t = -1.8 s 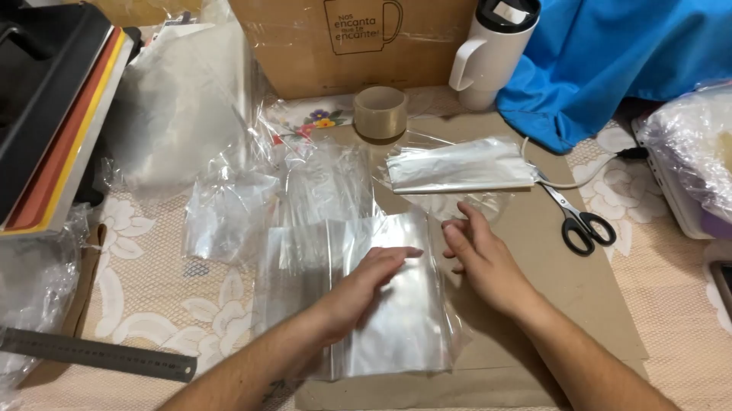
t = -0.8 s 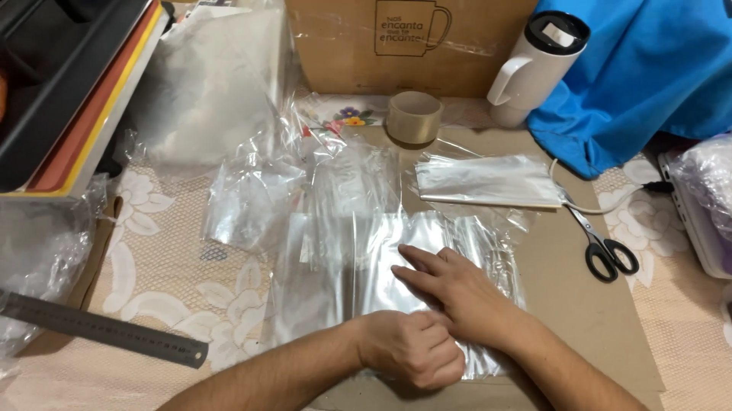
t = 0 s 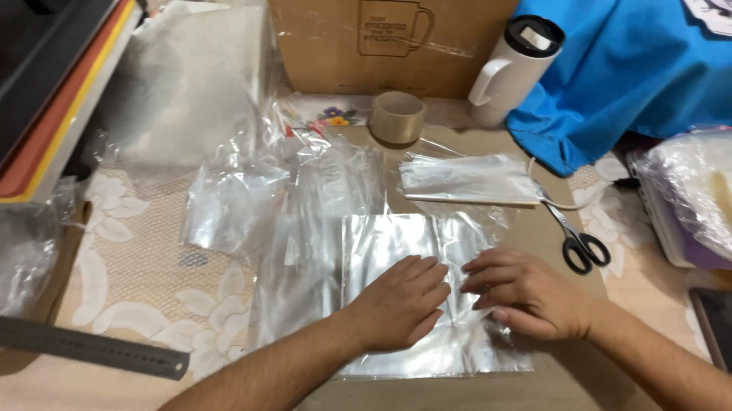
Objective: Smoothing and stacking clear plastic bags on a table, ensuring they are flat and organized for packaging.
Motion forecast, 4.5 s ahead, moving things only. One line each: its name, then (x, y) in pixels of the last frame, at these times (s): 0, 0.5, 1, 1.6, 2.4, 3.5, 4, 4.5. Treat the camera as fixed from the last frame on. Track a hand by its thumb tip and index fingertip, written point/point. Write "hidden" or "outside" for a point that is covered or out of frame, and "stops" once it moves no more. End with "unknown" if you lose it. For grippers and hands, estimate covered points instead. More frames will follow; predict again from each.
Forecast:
folded bundle of clear plastic bags: (469, 180) (469, 180) (469, 180) (467, 164) (456, 198) (398, 236) (397, 217) (408, 202)
wide flat clear plastic bag: (432, 295) (425, 298) (413, 317) stops
left hand: (438, 315)/(439, 299) (450, 355)/(455, 305) (451, 363)/(465, 301) (451, 362)/(467, 300) (439, 296)/(455, 292) (398, 234)/(391, 223) (362, 209)/(356, 197) (342, 193)/(350, 199)
right hand: (494, 317)/(475, 311) (437, 303)/(425, 252) (444, 266)/(434, 224) (448, 182)/(450, 177) (497, 162)/(507, 161) (384, 237)/(404, 199) (425, 223)/(419, 212) (440, 210)/(435, 198)

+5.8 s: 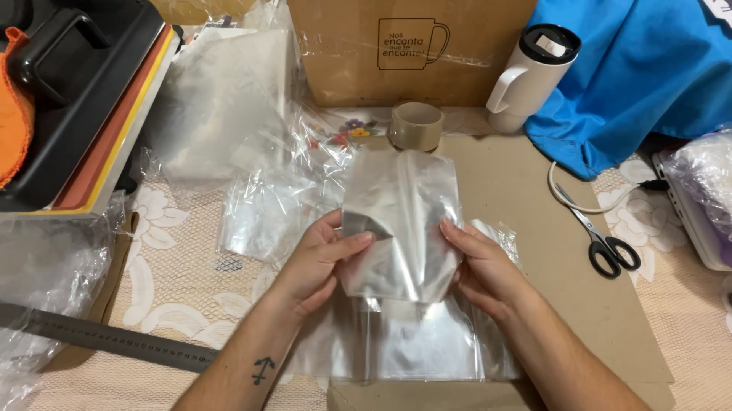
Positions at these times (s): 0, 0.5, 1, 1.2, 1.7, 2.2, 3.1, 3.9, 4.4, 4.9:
folded bundle of clear plastic bags: (400, 226) (326, 264) (377, 288) (373, 288) (372, 292) (389, 281) (437, 268) (450, 258) (432, 267) (420, 265)
wide flat clear plastic bag: (437, 325) (450, 300) (456, 303) (455, 302) (457, 304) (454, 296) hidden hidden hidden hidden
left hand: (368, 237)/(368, 219) (312, 272)/(311, 240) (349, 280)/(340, 272) (342, 281)/(344, 258) (343, 280)/(342, 260) (411, 297)/(400, 296) (406, 273)/(436, 281) (405, 275)/(407, 244) (402, 291)/(376, 224) (398, 275)/(405, 258)
right hand: (446, 225)/(430, 225) (406, 364)/(430, 308) (445, 327)/(453, 296) (455, 340)/(459, 335) (527, 337)/(502, 308) (424, 265)/(394, 275) (472, 263)/(433, 260) (472, 258)/(461, 256) (456, 259)/(480, 213) (419, 320)/(409, 301)

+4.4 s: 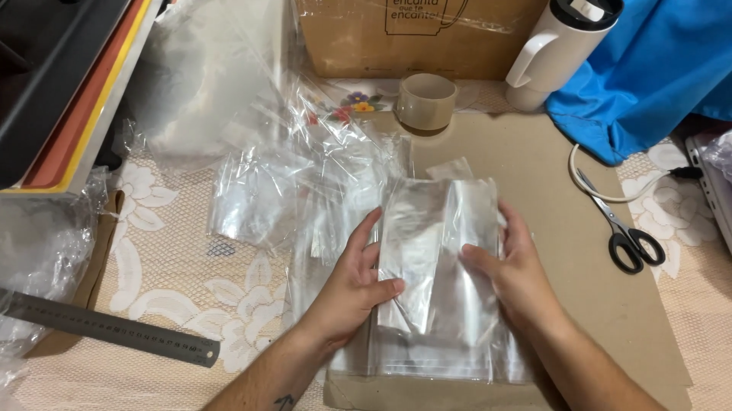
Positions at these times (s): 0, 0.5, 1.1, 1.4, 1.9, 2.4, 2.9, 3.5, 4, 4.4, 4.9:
folded bundle of clear plastic bags: (438, 257) (427, 257) (436, 259) (438, 267) (449, 282) (445, 280) (446, 284) (446, 284) (446, 294) (453, 279) (450, 276)
left hand: (406, 283)/(380, 209) (403, 267)/(410, 248) (409, 293)/(414, 307) (401, 317)/(390, 331) (430, 365)/(440, 321) (357, 271)/(331, 223) (384, 294)/(397, 260) (411, 230)/(401, 194) (420, 234)/(419, 231) (413, 236)/(420, 237) (410, 237)/(419, 236)
right hand: (464, 250)/(492, 200) (424, 316)/(414, 296) (457, 320)/(442, 284) (447, 265)/(485, 208) (462, 264)/(478, 211) (344, 229)/(339, 198) (422, 298)/(433, 219) (420, 296)/(443, 218) (431, 230)/(431, 229) (431, 245)/(430, 246) (435, 244)/(425, 243)

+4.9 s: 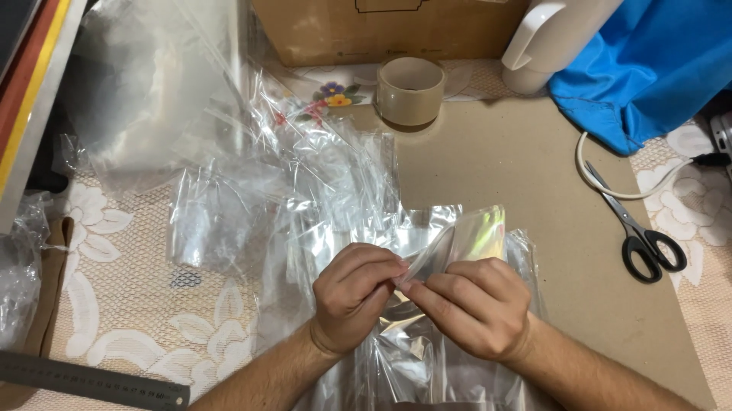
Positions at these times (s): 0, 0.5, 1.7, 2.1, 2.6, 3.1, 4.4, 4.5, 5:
folded bundle of clear plastic bags: (440, 314) (438, 311) (441, 315) (386, 306) (400, 312) stops
small bunch of short clear bags: (221, 220) (221, 220) (221, 220) (221, 220) (221, 220) (221, 220) (207, 229) (190, 208) (229, 133)
bunch of narrow clear bags: (343, 192) (343, 192) (343, 192) (343, 192) (343, 192) (343, 192) (307, 193) (281, 166) (373, 110)
left hand: (393, 266)/(403, 267) (392, 266)/(402, 261) (401, 279)/(421, 258) (299, 310)/(298, 262) (290, 323)/(271, 255) (433, 338)/(422, 264) (241, 208)/(207, 181) (233, 199)/(204, 164) (225, 102)/(197, 79)
right hand: (419, 285)/(408, 283) (394, 282)/(423, 260) (379, 228)/(392, 260) (370, 404)/(364, 298) (441, 405)/(426, 339) (403, 304)/(406, 249) (327, 182)/(338, 157) (316, 170)/(319, 151) (413, 28)/(414, 7)

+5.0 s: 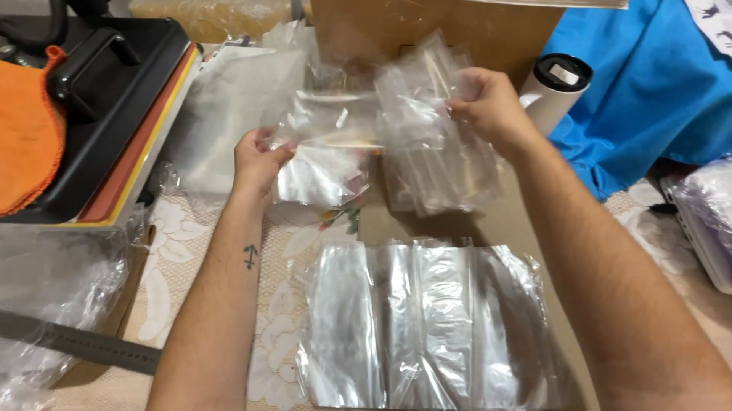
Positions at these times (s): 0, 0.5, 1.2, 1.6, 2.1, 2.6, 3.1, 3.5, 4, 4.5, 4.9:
small bunch of short clear bags: (323, 160) (326, 180) stops
bunch of narrow clear bags: (437, 143) (544, 200) stops
single transparent plastic bag: (423, 131) (442, 190) (446, 142) (497, 153) (426, 257) (421, 323) (427, 329) (426, 332) (426, 332) (426, 332) hidden
single transparent plastic bag: hidden hidden hidden hidden (464, 184) (464, 184) (464, 184) (454, 181) (441, 168) (499, 141) (421, 298)
left hand: (296, 146)/(276, 129) (390, 206)/(379, 170) (396, 125)/(404, 113) (471, 142)/(474, 146) (315, 227)/(333, 241) (338, 304)/(320, 272) (432, 384)/(438, 306) (425, 356)/(428, 275) (360, 179)/(336, 153) (376, 198)/(411, 155) (323, 281)/(295, 226)
right hand: (442, 103)/(443, 91) (506, 150)/(507, 106) (523, 117)/(507, 108) (502, 133)/(522, 131) (531, 249)/(516, 242) (501, 273)/(519, 238) (440, 332)/(442, 279) (433, 222)/(463, 198) (441, 102)/(428, 106) (606, 27)/(565, 51) (522, 279)/(516, 261)

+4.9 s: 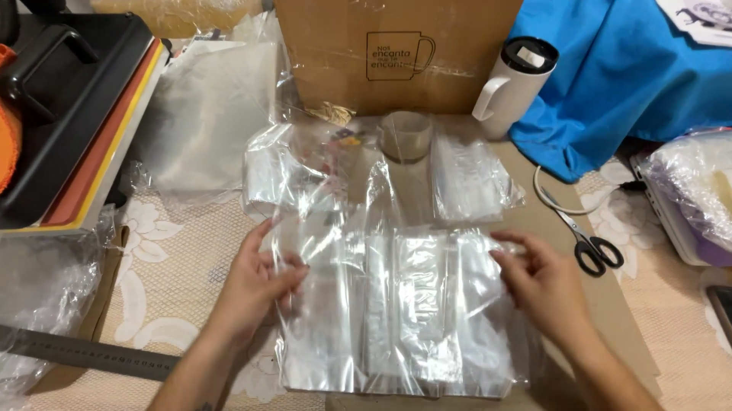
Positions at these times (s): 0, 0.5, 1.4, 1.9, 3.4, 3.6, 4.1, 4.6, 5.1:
single transparent plastic bag: (395, 280) (403, 308) (398, 316) (398, 316) hidden hidden hidden hidden hidden
single transparent plastic bag: (389, 171) (389, 171) (383, 182) (377, 138) (404, 311) stops
left hand: (300, 269)/(271, 217) (314, 320)/(317, 279) (353, 247)/(345, 228) (380, 174)/(322, 143) (310, 297)/(304, 276) (311, 308)/(295, 265) (329, 312)/(331, 273) (411, 341)/(412, 277) (389, 353)/(384, 271)
right hand: (495, 258)/(490, 240) (491, 286)/(504, 252) (383, 206)/(411, 172) (397, 134)/(399, 128) (506, 319)/(520, 310) (505, 324)/(521, 306) (506, 309)/(519, 296) (407, 313)/(425, 256) (449, 306)/(471, 251)

